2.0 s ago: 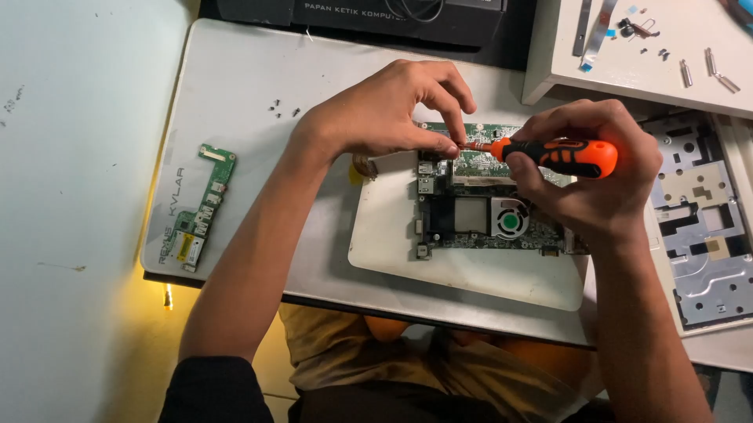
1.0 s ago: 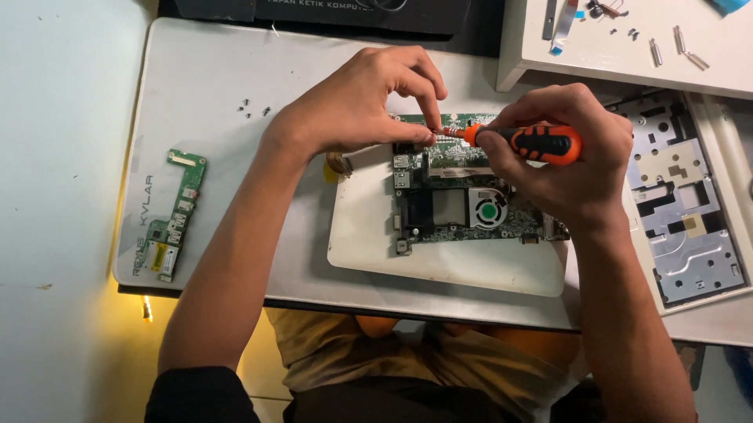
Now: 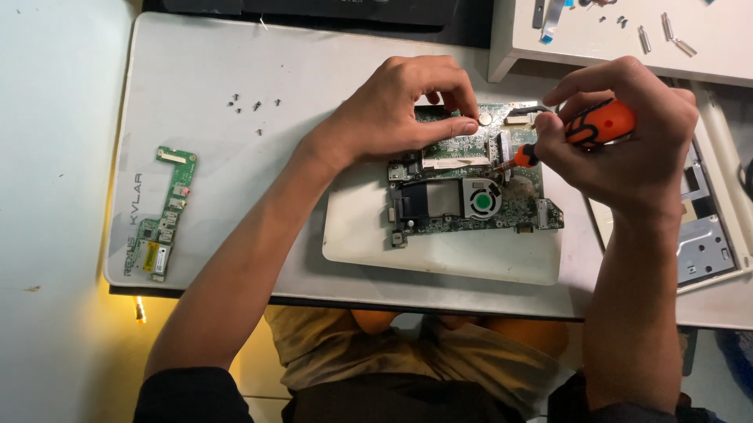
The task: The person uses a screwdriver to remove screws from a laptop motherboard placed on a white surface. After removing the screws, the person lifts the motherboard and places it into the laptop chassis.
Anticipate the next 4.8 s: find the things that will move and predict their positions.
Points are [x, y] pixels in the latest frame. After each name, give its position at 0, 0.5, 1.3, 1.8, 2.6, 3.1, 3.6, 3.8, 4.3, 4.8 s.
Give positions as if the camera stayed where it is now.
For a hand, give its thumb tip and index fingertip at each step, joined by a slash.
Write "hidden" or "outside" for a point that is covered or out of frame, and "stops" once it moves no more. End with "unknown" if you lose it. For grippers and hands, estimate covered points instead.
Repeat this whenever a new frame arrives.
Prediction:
orange and black screwdriver: [571, 136] [567, 147] [585, 135] [578, 134] [590, 132] [580, 135] [572, 121] [572, 116] [604, 109] [533, 182]
silver screwdriver bit: [494, 169] [496, 172] [486, 158] [484, 148] [492, 132] [485, 126] [481, 108] [481, 98] [488, 108] [461, 208]
left hand: [478, 129]/[471, 120] [473, 138]/[476, 126] [473, 162]/[486, 156] [472, 164]/[481, 154] [477, 140]/[487, 133] [474, 132]/[484, 130] [471, 115]/[483, 110] [469, 104]/[481, 97] [462, 85]/[481, 82] [444, 189]/[469, 142]
right hand: [551, 114]/[561, 100] [536, 121]/[549, 123] [555, 97]/[583, 93] [555, 96]/[575, 98] [581, 97]/[602, 96] [560, 97]/[588, 100] [553, 114]/[578, 101] [548, 110]/[573, 101] [586, 90]/[629, 60] [483, 181]/[516, 170]

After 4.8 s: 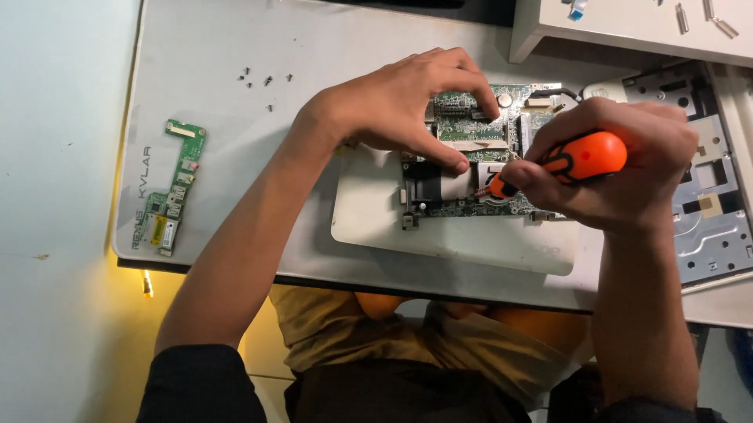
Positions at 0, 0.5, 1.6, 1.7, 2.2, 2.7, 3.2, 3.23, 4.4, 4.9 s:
orange and black screwdriver: [558, 167] [542, 175] [536, 221] [538, 222] [534, 210] [510, 178] [530, 181] [526, 181] [507, 181] [507, 180]
silver screwdriver bit: [479, 193] [473, 196] hidden hidden [464, 207] [463, 208] [461, 206] [461, 205] hidden [457, 210]
right hand: [504, 165]/[539, 154] [493, 161]/[523, 167] [472, 208]/[511, 213] [474, 216]/[507, 217] [469, 210]/[503, 210] [504, 210]/[515, 154] [489, 198]/[534, 156] [498, 202]/[534, 155] [458, 186]/[564, 178] [499, 194]/[530, 149]

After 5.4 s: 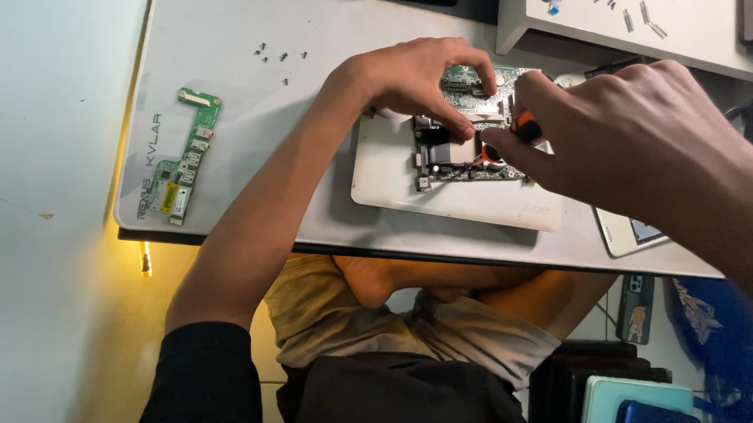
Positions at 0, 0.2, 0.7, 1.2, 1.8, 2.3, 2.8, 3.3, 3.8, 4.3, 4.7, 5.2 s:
orange and black screwdriver: [520, 133] [511, 144] [519, 132] [522, 139] [513, 140] [513, 131] [508, 148] [514, 129] stops
right hand: [498, 137]/[557, 121] [499, 172]/[524, 112] [494, 130]/[570, 124] [472, 155]/[540, 117] [496, 127]/[571, 152] [473, 156]/[525, 108] [507, 111]/[575, 154] [478, 144]/[530, 107] [506, 120]/[554, 127] [489, 123]/[557, 120] [497, 100]/[564, 113] [473, 127]/[578, 139]

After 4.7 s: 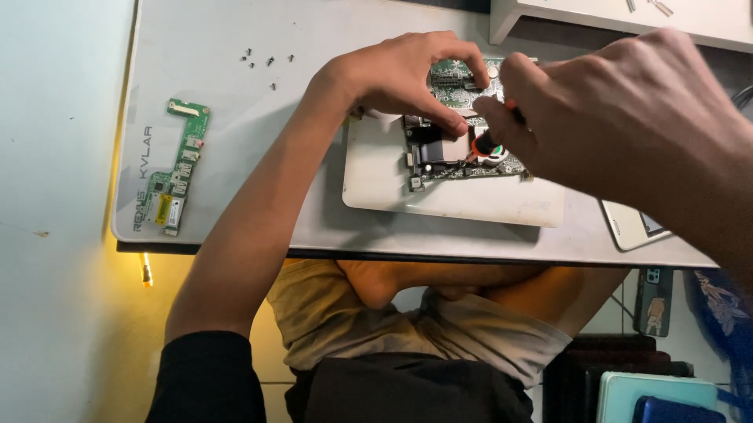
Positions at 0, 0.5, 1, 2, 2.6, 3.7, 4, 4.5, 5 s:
orange and black screwdriver: [501, 128] [506, 130] [507, 136] [592, 103] [586, 91] [547, 85] [542, 87] [552, 83] [553, 82]
silver screwdriver bit: [461, 163] hidden hidden [514, 130] [511, 116] [505, 119] stops
left hand: [467, 133]/[480, 92] [463, 140]/[481, 94] [467, 138]/[482, 93] [482, 124]/[488, 82] stops
right hand: [487, 96]/[558, 106] [464, 125]/[574, 132] [490, 149]/[523, 112] [567, 103]/[574, 97] [568, 87]/[575, 82] [523, 116]/[553, 75] [515, 113]/[552, 86] [518, 115]/[556, 87] [523, 115]/[557, 86]

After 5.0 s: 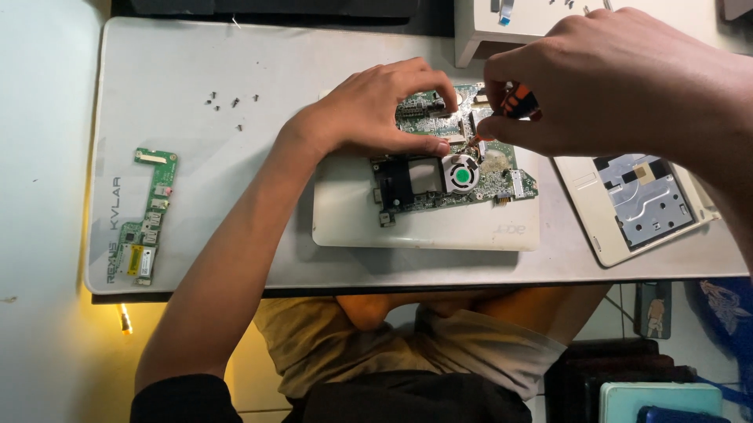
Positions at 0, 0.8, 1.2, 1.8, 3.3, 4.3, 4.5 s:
orange and black screwdriver: [513, 107] [571, 106] [525, 94] [697, 31] [629, 47] [519, 95] [513, 99]
silver screwdriver bit: [466, 147] [489, 102] [485, 79] outside hidden [653, 9] [653, 9]
silver screwdriver bit: [625, 21] [625, 21] [625, 21] [625, 21] hidden [456, 69] [461, 84]
left hand: [448, 155]/[447, 115] [481, 104]/[482, 109] [468, 87]/[471, 86] [465, 99]/[460, 95] [460, 95]/[442, 107] [467, 64]/[469, 53] [471, 72]/[474, 66]
right hand: [485, 142]/[518, 110] [550, 111]/[546, 107] [497, 116]/[492, 94] [679, 2]/[671, 17] [612, 43]/[610, 21] [494, 103]/[490, 80] [481, 104]/[473, 83]

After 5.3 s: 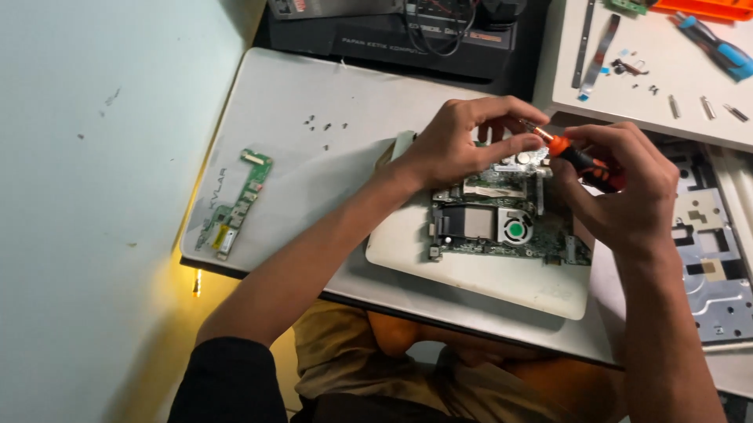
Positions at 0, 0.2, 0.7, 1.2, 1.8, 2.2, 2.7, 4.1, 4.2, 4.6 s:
orange and black screwdriver: [581, 162] [600, 154] [384, 130] [363, 114] [376, 99] [583, 97] [590, 135] [545, 179] [546, 178] [578, 158]
small black screw: [312, 118] [312, 118] [312, 118] [312, 118] [315, 95] [516, 55] [525, 97] [470, 146] [476, 143] [516, 109]
silver screwdriver bit: [527, 125] [549, 109] [361, 126] [347, 115] [360, 93] [561, 61] [524, 106] [471, 145] [474, 142] [512, 111]
left hand: [538, 149]/[547, 125] [513, 103]/[532, 95] [497, 129]/[494, 129] [462, 136]/[458, 139] [475, 112]/[467, 121] [507, 100]/[517, 91] [526, 110]/[525, 106] [467, 151]/[473, 145] [473, 143]/[476, 144] [520, 118]/[525, 103]
right hand: [556, 157]/[571, 135] [576, 143]/[590, 128] [375, 137]/[368, 121] [351, 115]/[351, 107] [365, 101]/[360, 89] [575, 93]/[574, 73] [574, 136]/[573, 116] [523, 176]/[527, 162] [522, 175]/[528, 160] [559, 150]/[567, 137]

